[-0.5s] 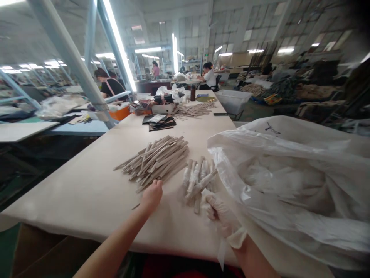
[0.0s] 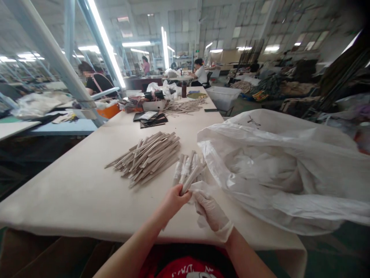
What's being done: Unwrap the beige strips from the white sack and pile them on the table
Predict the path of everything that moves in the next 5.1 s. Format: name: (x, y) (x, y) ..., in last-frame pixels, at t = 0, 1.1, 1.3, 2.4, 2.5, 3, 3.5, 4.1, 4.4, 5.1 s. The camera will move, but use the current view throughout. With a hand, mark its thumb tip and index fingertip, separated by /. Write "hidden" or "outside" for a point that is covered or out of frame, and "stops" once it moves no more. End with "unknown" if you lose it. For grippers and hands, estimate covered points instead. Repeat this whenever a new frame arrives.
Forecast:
beige strip: (186, 186) (191, 189) (188, 200) (186, 172) (186, 172) (186, 172) (186, 172) (186, 172) (186, 172) hidden
beige strip: hidden hidden hidden hidden (159, 170) (179, 196) (184, 206) (183, 204) (185, 204) (198, 167)
clear plastic sleeve: (199, 197) (195, 182) (190, 198) (186, 172) (186, 172) (186, 172) (186, 172) (186, 172) (186, 172) hidden
clear plastic sleeve: hidden hidden hidden (207, 198) (207, 198) (206, 205) (204, 204) (188, 200) (188, 202) (198, 167)
left hand: (193, 193)/(188, 196) (179, 204)/(180, 202) (178, 209)/(177, 216) (165, 171)/(167, 172) (160, 172)/(162, 174) (173, 210)/(173, 217) (176, 222)/(177, 230) (180, 204)/(179, 211) (181, 210)/(177, 219) (213, 202)/(208, 203)
right hand: (195, 190)/(192, 192) (189, 198)/(191, 205) (201, 186)/(197, 192) (206, 180)/(208, 188) (206, 179)/(208, 187) (209, 178)/(210, 186) (211, 179)/(210, 189) (196, 189)/(188, 196) (197, 189)/(187, 195) (222, 173)/(217, 173)

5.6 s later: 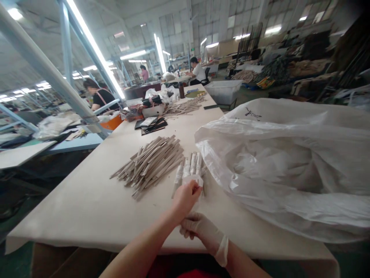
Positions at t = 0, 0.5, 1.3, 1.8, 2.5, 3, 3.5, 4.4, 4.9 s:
beige strip: hidden hidden (179, 216) (172, 221) (165, 217) (169, 213) (177, 217) (185, 202) (197, 192)
beige strip: hidden hidden (174, 201) (169, 197) (164, 192) (168, 187) (172, 192) (175, 188) (181, 175)
beige strip: hidden hidden (161, 220) (153, 222) (151, 213) (155, 208) (158, 214) (167, 204) (180, 197)
clear plastic sleeve: (194, 199) (194, 195) (208, 201) (200, 200) (189, 198) (195, 192) (201, 205) (187, 200) (198, 190)
left hand: (198, 187)/(197, 191) (164, 170)/(166, 170) (164, 234)/(162, 238) (158, 237)/(154, 239) (156, 226)/(154, 228) (158, 224)/(157, 225) (162, 232)/(159, 232) (177, 213)/(174, 216) (191, 201)/(188, 205)
right hand: (180, 220)/(180, 227) (195, 190)/(193, 194) (204, 186)/(202, 191) (199, 194)/(197, 200) (184, 195)/(186, 202) (179, 204)/(183, 209) (198, 192)/(200, 201) (190, 188)/(180, 192) (207, 197)/(197, 200)

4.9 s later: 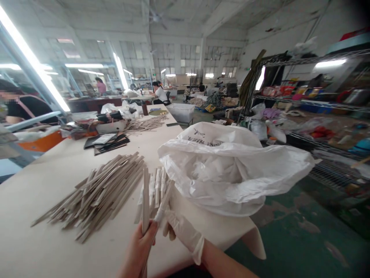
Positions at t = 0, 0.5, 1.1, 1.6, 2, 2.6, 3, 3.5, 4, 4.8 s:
beige strip: (146, 193) (163, 186) (170, 245) (166, 233) (156, 235) (151, 222) (150, 194) hidden hidden hidden
beige strip: (145, 218) (156, 210) (144, 259) (143, 242) (133, 245) (133, 229) (133, 204) (134, 199) (181, 198) (205, 261)
clear plastic sleeve: hidden (206, 188) (197, 210) (191, 204) (182, 204) (154, 219) (151, 192) hidden hidden hidden
clear plastic sleeve: hidden hidden hidden hidden hidden hidden hidden (211, 175) (210, 193) (219, 235)
left hand: (157, 218)/(154, 225) (165, 214)/(164, 223) (153, 277)/outside (149, 255)/(144, 270) (136, 257)/(134, 274) (138, 234)/(137, 244) (133, 210)/(137, 221) (140, 196)/(140, 200) (186, 208)/(183, 218) outside
right hand: (171, 208)/(162, 215) (208, 192)/(210, 197) (193, 197)/(192, 203) (186, 199)/(185, 204) (179, 201)/(180, 206) (154, 210)/(147, 219) (146, 190)/(141, 198) (210, 180)/(210, 179) (207, 194)/(210, 201) (222, 221)/(216, 225)

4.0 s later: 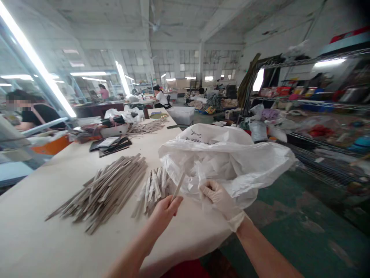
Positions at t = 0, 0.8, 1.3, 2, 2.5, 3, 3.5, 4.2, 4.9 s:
beige strip: (177, 191) (197, 242) (189, 244) (139, 196) hidden hidden hidden hidden hidden
bunch of beige strips: hidden hidden hidden hidden (125, 185) (120, 181) (107, 195) (145, 196) (186, 196)
clear plastic sleeve: (202, 185) (210, 221) (198, 231) (140, 192) hidden hidden hidden hidden hidden
clear plastic sleeve: hidden hidden hidden hidden hidden hidden hidden (212, 186) (200, 207)
left hand: (181, 198)/(179, 209) (198, 261)/(199, 269) (187, 268)/(183, 266) (139, 205)/(142, 214) (133, 193)/(132, 184) (121, 186)/(121, 184) (116, 203)/(112, 207) unknown
right hand: (200, 187)/(203, 193) (212, 208)/(208, 213) (196, 231)/(197, 239) (164, 201)/(160, 205) (164, 196)/(159, 192) (160, 209)/(157, 208) (204, 186)/(203, 183) (216, 188)/(216, 190) (200, 205)/(198, 211)

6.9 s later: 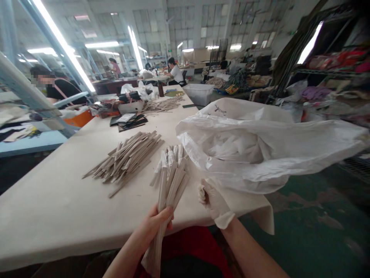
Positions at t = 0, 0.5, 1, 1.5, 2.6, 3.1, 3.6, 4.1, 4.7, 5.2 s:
bunch of beige strips: (165, 208) (166, 203) (174, 196) (174, 193) (170, 219) (160, 218) (168, 202) (162, 173) (199, 198) (199, 194)
beige strip: hidden hidden hidden hidden (186, 214) (189, 207) hidden hidden hidden hidden
clear plastic sleeve: (203, 193) (192, 189) (195, 200) (201, 194) (211, 193) (196, 200) hidden hidden hidden hidden
clear plastic sleeve: hidden hidden hidden hidden hidden hidden hidden (241, 141) (214, 188) (204, 226)
left hand: (172, 205)/(170, 212) (178, 202)/(176, 204) (185, 197)/(182, 197) (185, 196)/(180, 196) (179, 229)/(176, 228) (176, 230)/(170, 228) (179, 215)/(172, 218) (172, 166)/(169, 167) (210, 183)/(204, 188) (204, 208)/(200, 203)
right hand: (202, 180)/(202, 190) (196, 189)/(190, 184) (194, 198)/(191, 183) (191, 198)/(185, 193) (188, 200)/(195, 214) (184, 214)/(176, 212) unknown

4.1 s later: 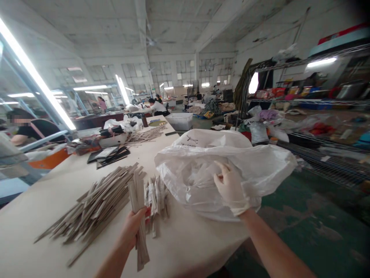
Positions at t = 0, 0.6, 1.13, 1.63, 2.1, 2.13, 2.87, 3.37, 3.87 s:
bunch of beige strips: (139, 216) (176, 244) (177, 238) (153, 277) (144, 272) (144, 271) (142, 260) (144, 249) (127, 267)
beige strip: hidden hidden hidden (174, 260) (165, 251) (165, 251) (161, 242) (161, 233) (155, 245)
clear plastic sleeve: (212, 168) (191, 228) outside (203, 227) (180, 221) (179, 221) (177, 213) (166, 226) (158, 239)
left hand: (150, 206)/(148, 206) (185, 222)/(182, 228) (183, 256)/(177, 250) outside (155, 269)/(155, 273) (154, 269)/(154, 273) (149, 261)/(148, 265) (154, 250)/(152, 253) (142, 266)/(138, 276)
right hand: (216, 174)/(214, 163) (196, 233)/(195, 235) outside (201, 214)/(197, 221) (178, 215)/(173, 219) (178, 216)/(172, 221) (171, 220)/(173, 227) (160, 237)/(167, 245) (165, 221)/(159, 233)

